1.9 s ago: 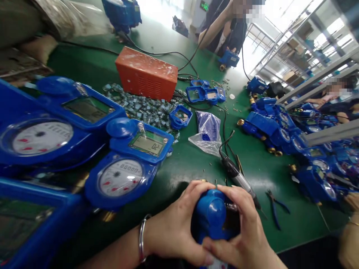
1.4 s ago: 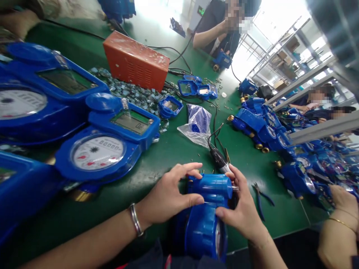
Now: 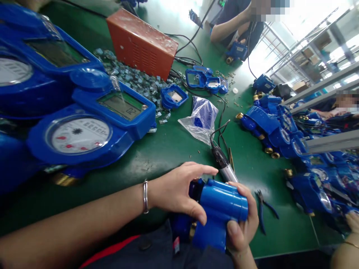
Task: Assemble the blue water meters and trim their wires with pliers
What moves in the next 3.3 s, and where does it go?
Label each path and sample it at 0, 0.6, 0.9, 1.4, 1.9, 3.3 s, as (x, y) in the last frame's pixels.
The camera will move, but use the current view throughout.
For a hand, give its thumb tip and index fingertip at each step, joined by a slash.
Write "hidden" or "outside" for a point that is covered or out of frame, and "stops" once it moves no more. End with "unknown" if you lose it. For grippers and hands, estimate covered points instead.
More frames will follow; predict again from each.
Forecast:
blue water meter: (212, 214) (216, 240) (211, 251) (209, 252) (209, 232) (209, 204)
left hand: (211, 229)/(219, 179) (218, 223)/(214, 177) (208, 239)/(207, 198) (192, 268)/(203, 203) (218, 224)/(207, 186) (262, 259)/(259, 231)
right hand: (228, 224)/(235, 191) (249, 245)/(247, 214) (239, 239)/(241, 207) (240, 248)/(240, 213) (237, 234)/(234, 200) (243, 210)/(239, 200)

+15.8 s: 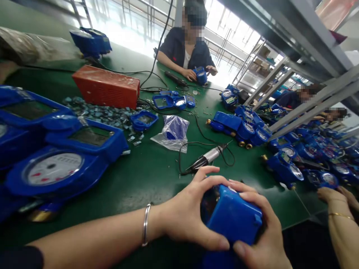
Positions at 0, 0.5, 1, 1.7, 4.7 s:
blue water meter: (231, 226) (192, 220) (178, 224) (168, 226) (178, 253)
left hand: (225, 261)/(230, 186) (186, 256)/(189, 188) (172, 262)/(182, 191) outside/(168, 197) (157, 220)/(165, 202)
right hand: (235, 245)/(241, 200) (190, 261)/(198, 192) (178, 259)/(187, 198) (171, 259)/(179, 198) outside/(206, 236)

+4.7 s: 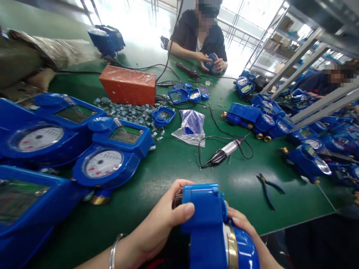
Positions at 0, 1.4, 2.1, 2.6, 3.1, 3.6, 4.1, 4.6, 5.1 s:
blue water meter: (212, 232) (220, 192) (240, 187) (242, 188) (230, 201) (220, 198) (213, 194) (218, 194) (219, 194)
left hand: (196, 206)/(196, 189) (217, 219)/(217, 163) (238, 184)/(232, 155) (237, 181)/(234, 159) (223, 192)/(232, 169) (219, 194)/(221, 178) (217, 197)/(223, 185) (222, 198)/(221, 184) (222, 198)/(223, 183)
right hand: (239, 251)/(232, 219) (217, 236)/(225, 198) (271, 200)/(254, 171) (263, 179)/(256, 170) (249, 177)/(240, 172) (226, 195)/(217, 164) (226, 202)/(213, 171) (230, 195)/(219, 173) (232, 196)/(219, 171)

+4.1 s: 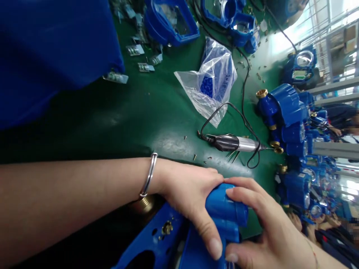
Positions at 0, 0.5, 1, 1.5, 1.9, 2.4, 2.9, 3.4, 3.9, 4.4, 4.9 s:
blue water meter: (208, 235) (216, 238) (219, 240) (209, 245) (206, 257) outside outside outside outside outside outside
left hand: (220, 264)/(225, 216) (227, 263)/(221, 207) (226, 261)/(224, 208) (224, 261)/(235, 203) (230, 250)/(242, 191) outside outside (229, 235)/(213, 251) (233, 195)/(212, 212) outside/(268, 231) unknown
right hand: (225, 260)/(227, 195) (240, 252)/(237, 205) (241, 256)/(241, 204) (246, 264)/(244, 232) (243, 264)/(228, 224) outside/(230, 241) outside/(236, 238) unknown

